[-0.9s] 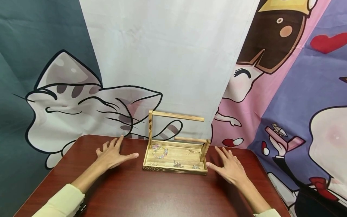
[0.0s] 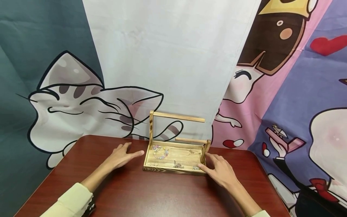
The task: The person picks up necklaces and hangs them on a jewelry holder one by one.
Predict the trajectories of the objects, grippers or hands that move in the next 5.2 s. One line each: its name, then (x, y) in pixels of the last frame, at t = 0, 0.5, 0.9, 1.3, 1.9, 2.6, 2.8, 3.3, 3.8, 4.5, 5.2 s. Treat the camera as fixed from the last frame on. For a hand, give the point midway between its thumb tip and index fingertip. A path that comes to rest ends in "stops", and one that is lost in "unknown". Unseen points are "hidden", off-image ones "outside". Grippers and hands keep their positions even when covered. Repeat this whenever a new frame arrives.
left hand: (135, 147) (139, 150) (142, 153) (145, 155) (146, 157) stops
right hand: (202, 159) (193, 162) (185, 164) (182, 163) (179, 163) (174, 169) (174, 168) (175, 163) (174, 159) (177, 157) (178, 156)

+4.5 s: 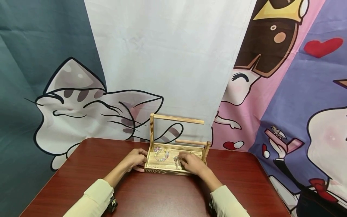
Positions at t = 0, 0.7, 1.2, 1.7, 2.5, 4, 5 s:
thin metal chain necklace with pendant: (176, 162) (177, 161) (177, 161) (177, 160) (178, 161) (182, 159) (190, 148)
right hand: (178, 159) (179, 158) (180, 159) (179, 153) (178, 153) (181, 142) (190, 129)

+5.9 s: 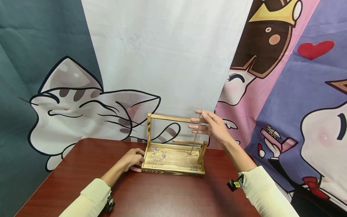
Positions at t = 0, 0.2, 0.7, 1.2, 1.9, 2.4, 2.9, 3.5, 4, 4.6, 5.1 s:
thin metal chain necklace with pendant: (196, 134) (199, 129) (205, 120) (207, 115) (200, 121) (193, 127) (187, 128) (180, 129) (173, 130) (164, 131) (158, 133)
right hand: (198, 112) (201, 108) (208, 98) (210, 93) (201, 99) (194, 105) (187, 107) (178, 108) (170, 109) (161, 110) (154, 114)

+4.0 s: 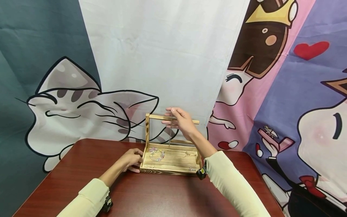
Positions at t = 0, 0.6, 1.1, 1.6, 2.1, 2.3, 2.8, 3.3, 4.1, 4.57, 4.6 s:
thin metal chain necklace with pendant: (171, 130) (162, 132) (156, 133) (152, 135) stops
right hand: (168, 109) (159, 110) (152, 114) (147, 121) (147, 127) (148, 129) (150, 133) (153, 141) (155, 153) (156, 158) (156, 158)

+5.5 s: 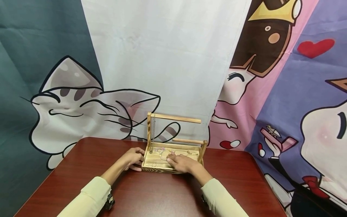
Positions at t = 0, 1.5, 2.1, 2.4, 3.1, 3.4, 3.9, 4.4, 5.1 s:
pastel beaded necklace: (165, 154) (170, 155) (170, 155) (170, 155) (171, 155) (173, 155) (174, 155) stops
right hand: (166, 158) (176, 157) (177, 155) (176, 155) (178, 152) (177, 150) (175, 148) stops

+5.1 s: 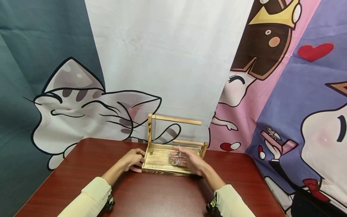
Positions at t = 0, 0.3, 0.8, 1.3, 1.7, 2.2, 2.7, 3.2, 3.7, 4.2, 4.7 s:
pastel beaded necklace: (175, 159) (177, 158) (182, 155) (184, 150) (188, 144) (191, 138) (193, 132) (197, 125) (204, 119) (206, 116) (203, 118)
right hand: (175, 149) (177, 148) (180, 143) (183, 138) (185, 133) (190, 125) (193, 118) (197, 112) (204, 103) (206, 100) (203, 102)

